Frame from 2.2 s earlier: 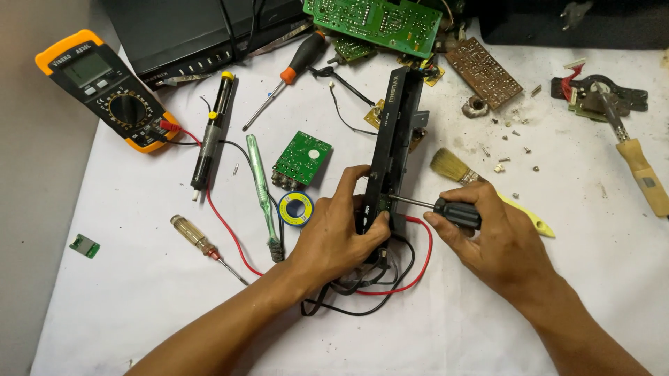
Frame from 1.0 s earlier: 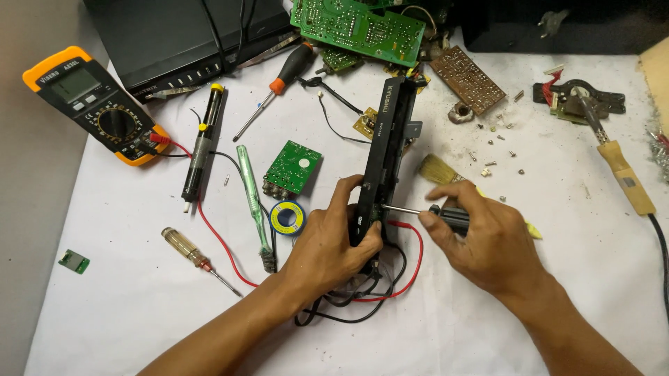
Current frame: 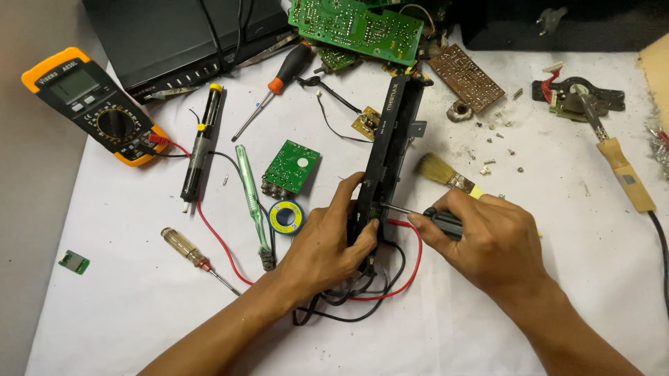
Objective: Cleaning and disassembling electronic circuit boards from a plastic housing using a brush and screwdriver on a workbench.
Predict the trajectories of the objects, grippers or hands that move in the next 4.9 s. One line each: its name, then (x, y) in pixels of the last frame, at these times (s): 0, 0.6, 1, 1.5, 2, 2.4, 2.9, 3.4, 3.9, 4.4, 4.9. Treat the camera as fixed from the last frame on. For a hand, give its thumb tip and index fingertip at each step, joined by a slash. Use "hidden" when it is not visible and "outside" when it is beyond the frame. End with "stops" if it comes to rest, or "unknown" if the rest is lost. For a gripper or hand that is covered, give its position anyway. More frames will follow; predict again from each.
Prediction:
long black plastic housing: (386, 160) (393, 156) (398, 162) (398, 160) (402, 160) (398, 172) (388, 166) (386, 167) (380, 163) (380, 166) (361, 152)
short black-handled screwdriver: (432, 216) (434, 220) (435, 219) (436, 221) (439, 222) (507, 202) (507, 192) (509, 192) (501, 175) (522, 183) (535, 201)
left hand: (372, 225)/(369, 180) (373, 228)/(376, 173) (376, 233)/(379, 176) (378, 232)/(379, 175) (380, 230)/(380, 173) (359, 239)/(380, 164) (346, 201)/(383, 167) (349, 197)/(382, 169) (349, 192)/(377, 162) (354, 195)/(375, 159) (338, 181)/(352, 144)
right hand: (411, 217)/(448, 219) (420, 228)/(442, 208) (418, 225)/(439, 205) (416, 225)/(447, 214) (421, 219)/(451, 222) (494, 198)/(508, 187) (501, 185)/(510, 179) (509, 182)/(512, 177) (500, 185)/(504, 164) (519, 190)/(527, 182) (530, 203)/(536, 200)

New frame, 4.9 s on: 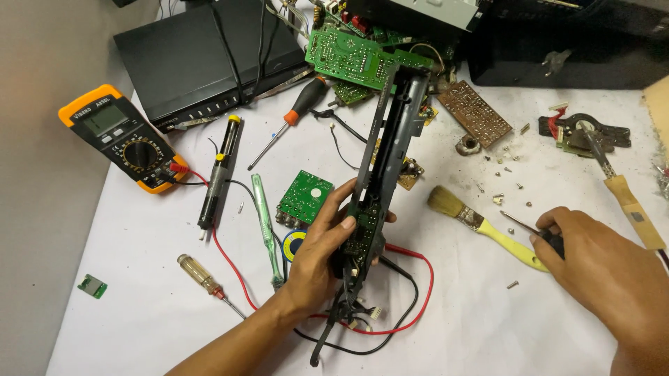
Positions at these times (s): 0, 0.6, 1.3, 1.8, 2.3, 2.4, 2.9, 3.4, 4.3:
long black plastic housing: (374, 188) (288, 142) (251, 145) (232, 144) (228, 155) (231, 156) (230, 160) (240, 164) (240, 164)
short black-handled screwdriver: (544, 235) (545, 242) (548, 254) stops
small green circuit board with jacks: (305, 198) (305, 198) (305, 198) (305, 198) (305, 198) (305, 198) (305, 198) (305, 198) (344, 196)
left hand: (353, 218)/(365, 179) (262, 173)/(285, 125) (230, 167)/(249, 116) (214, 154)/(227, 124) (211, 172)/(215, 149) (214, 174)/(209, 147) (214, 168)/(217, 146) (182, 143)/(179, 132) (348, 228)/(314, 173)
right hand: (539, 237)/(544, 233) (520, 228)/(547, 226) (520, 234)/(539, 214) (503, 232)/(515, 207) (487, 242)/(494, 212) (490, 242)/(492, 219) (495, 244)/(491, 219) (496, 246)/(490, 219) (408, 283)/(408, 246)

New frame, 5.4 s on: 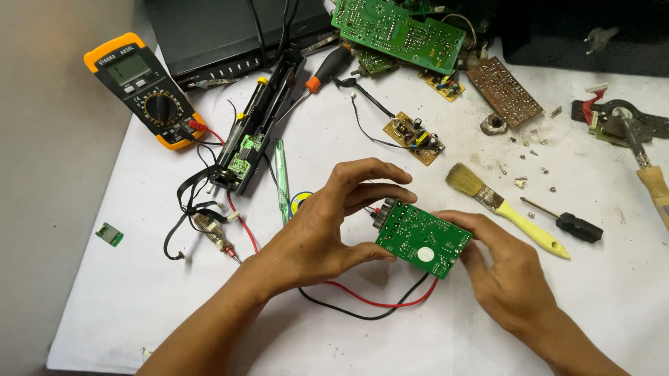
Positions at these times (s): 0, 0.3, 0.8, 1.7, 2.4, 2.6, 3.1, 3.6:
small green circuit board with jacks: (421, 238) (419, 249) (427, 245) (428, 245) (471, 195) (454, 204) (421, 226) (419, 228)
red and black multimeter probe leads: (374, 213) (374, 213) (374, 213) (374, 213) (414, 236) (381, 241) (320, 267) (337, 249)
blue and yellow solder spool: (301, 202) (301, 202) (301, 202) (301, 202) (301, 202) (301, 202) (282, 196) (278, 196)
green toothbrush: (283, 192) (283, 192) (283, 192) (283, 192) (283, 192) (283, 192) (270, 185) (265, 196)
left hand: (399, 260)/(390, 175) (386, 262)/(409, 188) (399, 236)/(410, 205) (399, 234)/(410, 209) (379, 231)/(400, 231) (351, 232)/(377, 232) (289, 261)/(304, 274) (350, 207)/(378, 182)
right hand: (462, 238)/(441, 219) (451, 255)/(439, 231) (439, 271)/(456, 245) (440, 269)/(453, 247) (477, 219)/(507, 187) (458, 229)/(489, 185) (428, 253)/(434, 199) (428, 257)/(431, 201)

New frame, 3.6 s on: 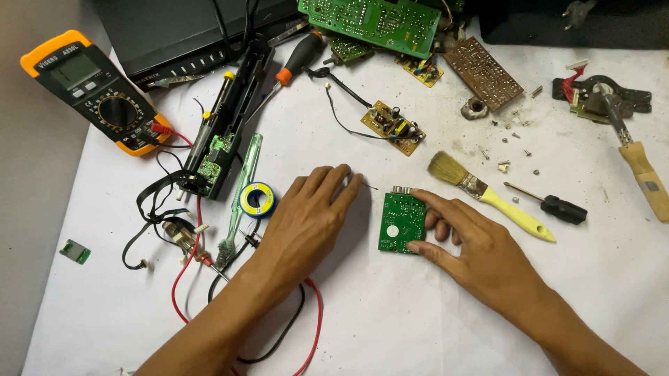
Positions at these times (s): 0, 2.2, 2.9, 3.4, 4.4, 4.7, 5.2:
clear-handled tester screwdriver: (198, 253) (198, 253) (198, 253) (207, 265) (241, 264) (454, 287) (495, 197)
short piece of solder wire: (368, 185) (322, 151) stops
left hand: (331, 204)/(358, 176) (431, 330)/(404, 325) (400, 274)/(388, 197) (209, 279)/(215, 265) (220, 266)/(208, 256) (418, 289)/(410, 274) (402, 258)/(395, 188)
right hand: (413, 250)/(413, 193) (433, 229)/(433, 183) (530, 192)/(528, 172) (498, 202)/(499, 182) (453, 246)/(448, 210) (436, 306)/(429, 268) (484, 198)/(482, 191)

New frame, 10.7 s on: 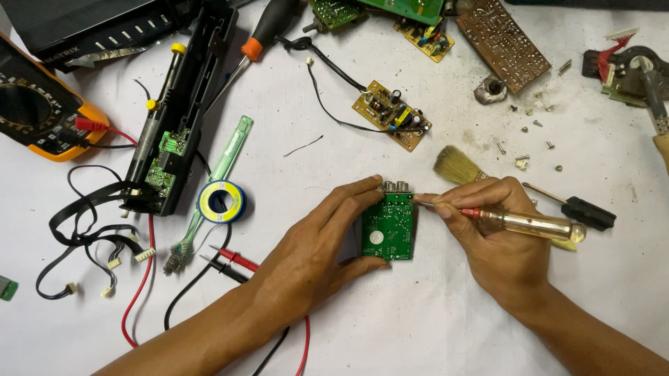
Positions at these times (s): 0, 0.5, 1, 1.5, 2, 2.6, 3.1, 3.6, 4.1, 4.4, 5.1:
clear-handled tester screwdriver: (500, 218) (499, 214) (498, 210) (505, 211) (493, 243) (481, 245) (478, 243) stops
right hand: (441, 209)/(460, 206) (440, 208)/(461, 205) (443, 204)/(463, 202) (448, 203)/(467, 202) (433, 228)/(455, 229) (422, 230)/(442, 229) (420, 227)/(439, 228) stops

